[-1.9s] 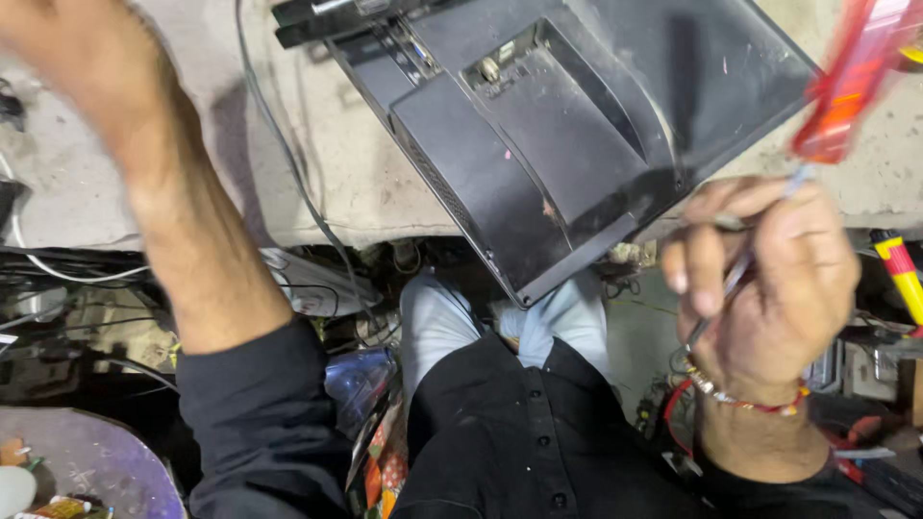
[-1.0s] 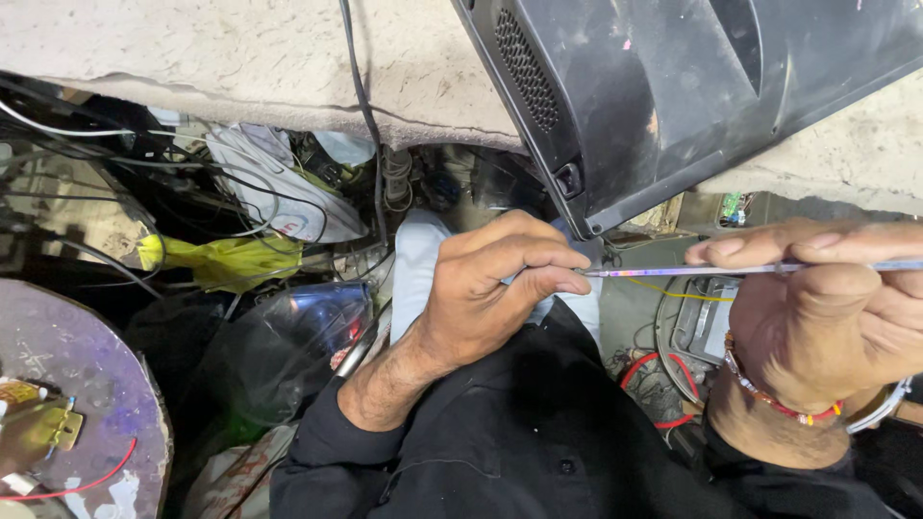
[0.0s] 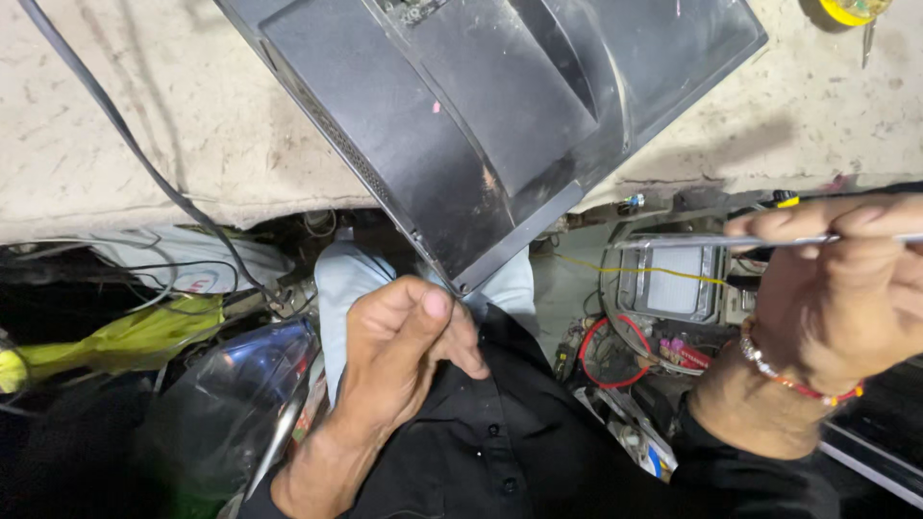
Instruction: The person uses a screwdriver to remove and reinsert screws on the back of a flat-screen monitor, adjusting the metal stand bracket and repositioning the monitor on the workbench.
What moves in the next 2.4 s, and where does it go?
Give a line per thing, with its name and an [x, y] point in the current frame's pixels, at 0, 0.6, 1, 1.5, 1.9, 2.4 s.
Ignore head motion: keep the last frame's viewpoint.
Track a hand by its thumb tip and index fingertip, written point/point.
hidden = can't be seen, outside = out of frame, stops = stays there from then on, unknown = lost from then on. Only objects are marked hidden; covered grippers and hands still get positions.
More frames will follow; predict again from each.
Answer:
red-handled screwdriver: [887, 238] [812, 214] outside outside [873, 47] [834, 58]
black flat-screen monitor: [490, 87] [490, 87] [460, 65] [455, 48] [447, 25] [447, 13]
small metal screw: [617, 245] [609, 227] [635, 166] [636, 158] hidden hidden
left hand: [443, 298]/[463, 316] [449, 300]/[462, 318] [466, 338]/[464, 308] [483, 338]/[471, 300] [469, 309]/[468, 300] [462, 305]/[461, 301]
right hand: [833, 237]/[817, 229] [807, 220]/[793, 220] [833, 142]/[813, 145] [792, 113]/[786, 119] [742, 81]/[769, 98] [717, 98]/[738, 98]

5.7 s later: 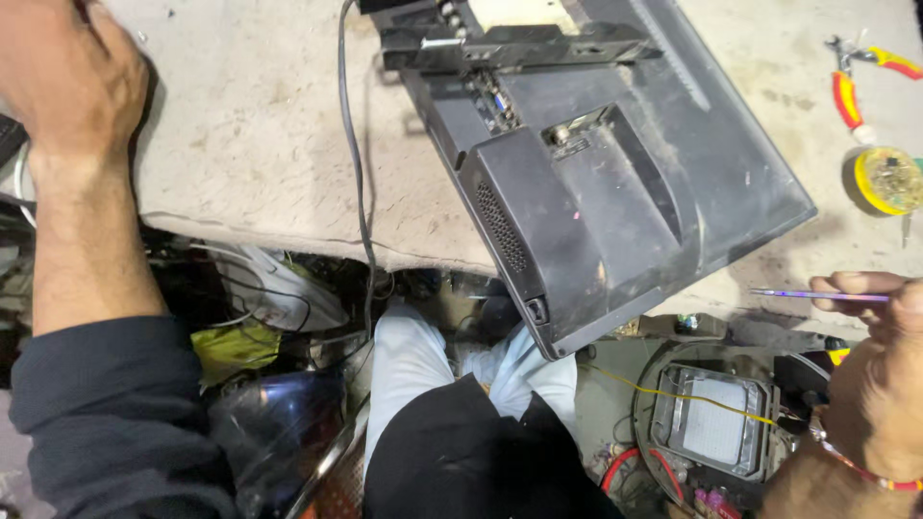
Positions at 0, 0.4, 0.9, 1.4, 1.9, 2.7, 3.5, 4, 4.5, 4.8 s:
red-handled screwdriver: [877, 298] outside outside outside outside outside outside [905, 78] [909, 100] [915, 6]
small metal screw: hidden hidden hidden hidden [569, 116] [573, 119] [549, 116] [534, 113] [547, 113] [582, 117]
left hand: outside [82, 38]/[112, 55] [476, 49]/[485, 40] [544, 81]/[561, 89] [556, 104]/[567, 111] [541, 92]/[565, 87] [518, 75]/[530, 72] [523, 85]/[532, 80] [526, 78]/[537, 82] [518, 64]/[521, 62]
right hand: [904, 321]/[865, 321] [921, 269]/[899, 269] [815, 134]/[808, 140] [830, 105]/[836, 92] [765, 95]/[780, 88] [792, 76]/[790, 74] [757, 72]/[761, 68] [718, 84]/[730, 74] [730, 96]/[739, 80] [746, 37]/[743, 34]

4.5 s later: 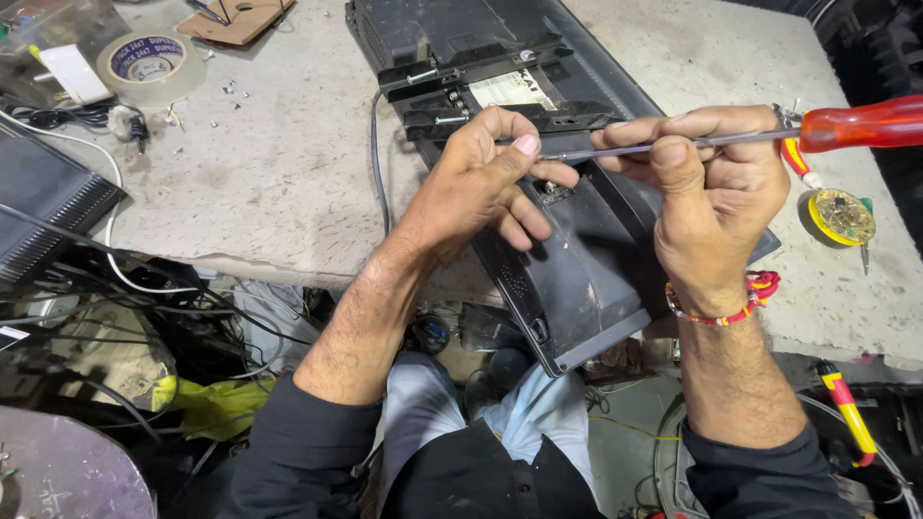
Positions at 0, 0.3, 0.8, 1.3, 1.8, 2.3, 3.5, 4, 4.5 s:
red-handled screwdriver: [786, 134] [786, 78] [696, 59] [650, 30] [655, 41] [640, 44] [564, 144] [673, 145] [905, 208]
small metal screw: [545, 157] [572, 161] [565, 157] [560, 157] [558, 156] [555, 156] hidden [529, 222] [680, 236]
left hand: [528, 136]/[536, 140] [521, 126]/[523, 126] [517, 136]/[516, 131] [505, 143]/[506, 137] [448, 167]/[442, 160] [458, 171]/[462, 165] [433, 188]/[446, 193] [497, 218]/[496, 223] [593, 261]/[581, 217]
right hand: [670, 138]/[678, 128] [680, 101]/[681, 100] [627, 92]/[628, 98] [583, 80]/[606, 81] [592, 91]/[610, 95] [585, 90]/[598, 89] [498, 171]/[477, 160] [612, 190]/[605, 189] [793, 218]/[785, 210]

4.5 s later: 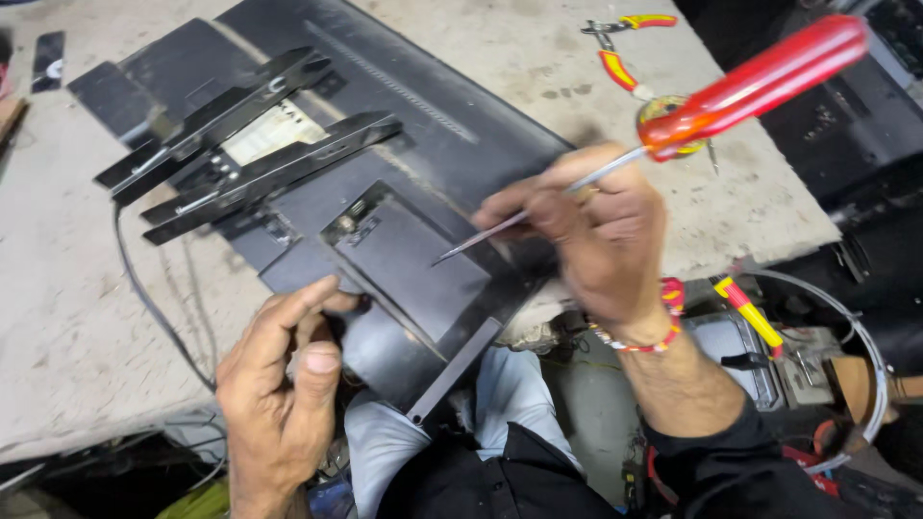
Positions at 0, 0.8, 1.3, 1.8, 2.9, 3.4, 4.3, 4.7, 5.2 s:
red-handled screwdriver: [637, 153] [581, 129] [602, 167] [564, 177] [616, 172] [449, 95] [544, 108] [514, 37] outside
black flat-screen monitor: [325, 159] [379, 115] hidden hidden [251, 212] [225, 212] [259, 196] [195, 147] outside
small metal screw: [434, 264] [540, 148] [517, 200] [485, 185] [468, 195] [331, 209] [437, 177] [404, 138] [430, 81]
left hand: [340, 336]/[329, 278] [487, 357]/[427, 266] unknown
right hand: [534, 204]/[536, 189] [608, 135]/[600, 141] [631, 179]/[608, 174] [596, 192]/[571, 189] [577, 178]/[593, 174] [387, 139]/[423, 132] [516, 121]/[534, 123] [468, 73]/[496, 83] [502, 13]/[534, 32]

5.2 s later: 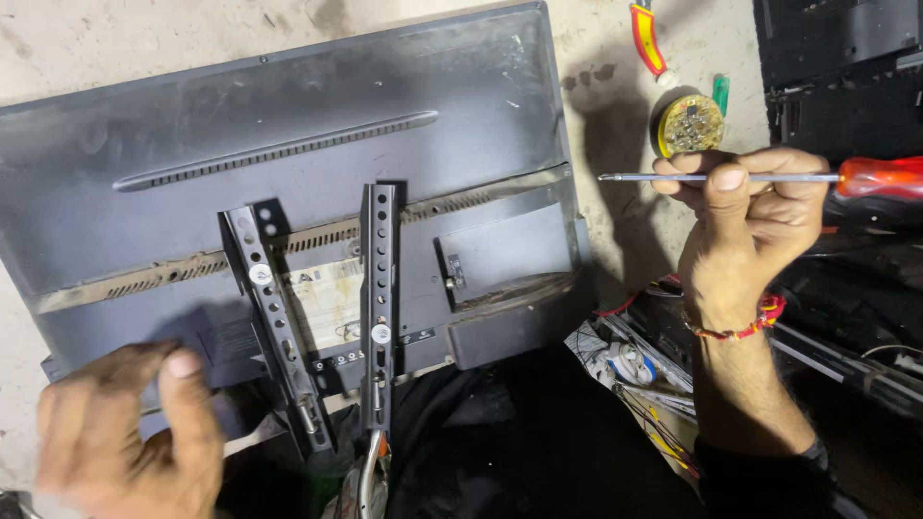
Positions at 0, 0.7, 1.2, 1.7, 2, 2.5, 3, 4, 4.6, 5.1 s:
red-handled screwdriver: [822, 177] [755, 97] [676, 50] [648, 34] [649, 30] [694, 15] [715, 52] [702, 59] [519, 96] [253, 134]
black perforated metal bracket: [379, 310] [451, 248] [441, 267] [450, 269] [449, 268] [447, 323] [446, 301] [427, 287] stops
small metal screw: [603, 177] [568, 174] [513, 181] [505, 186] [507, 179] [528, 188] hidden hidden hidden [222, 257]
left hand: [183, 374]/[172, 370] [483, 257]/[431, 196] [463, 306]/[421, 283] [467, 299]/[424, 278] [467, 298]/[424, 276] [534, 214]/[510, 188] [523, 211]/[517, 215] [535, 196]/[527, 183] [401, 299]/[350, 257] [273, 316]/[189, 280]
right hand: [727, 169]/[740, 168] [673, 123]/[679, 119] [598, 106]/[608, 85] [574, 95]/[575, 77] [577, 92]/[579, 70] [617, 82]/[615, 65] [611, 118]/[623, 85] [601, 109]/[617, 105] [476, 132]/[481, 139] [227, 184]/[259, 161]

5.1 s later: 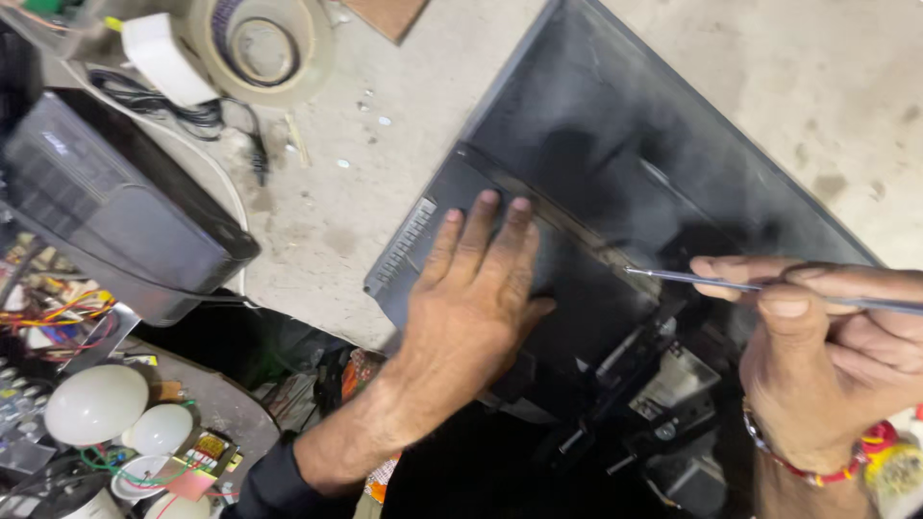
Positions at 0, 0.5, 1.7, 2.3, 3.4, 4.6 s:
red-handled screwdriver: [894, 306] [614, 63] [570, 97] [572, 85] [529, 85] [860, 510]
small metal screw: [630, 270] [442, 129] [434, 126] [444, 121] hidden hidden
left hand: [546, 306]/[529, 224] [548, 302]/[531, 226] [541, 280]/[533, 241] [520, 263]/[517, 244] [358, 106]/[329, 56] [512, 335]/[512, 321]
right hand: [792, 287]/[795, 277] [518, 95]/[534, 82] [487, 107]/[498, 93] [501, 109]/[510, 94] [467, 104]/[477, 96] [714, 405]/[752, 412]

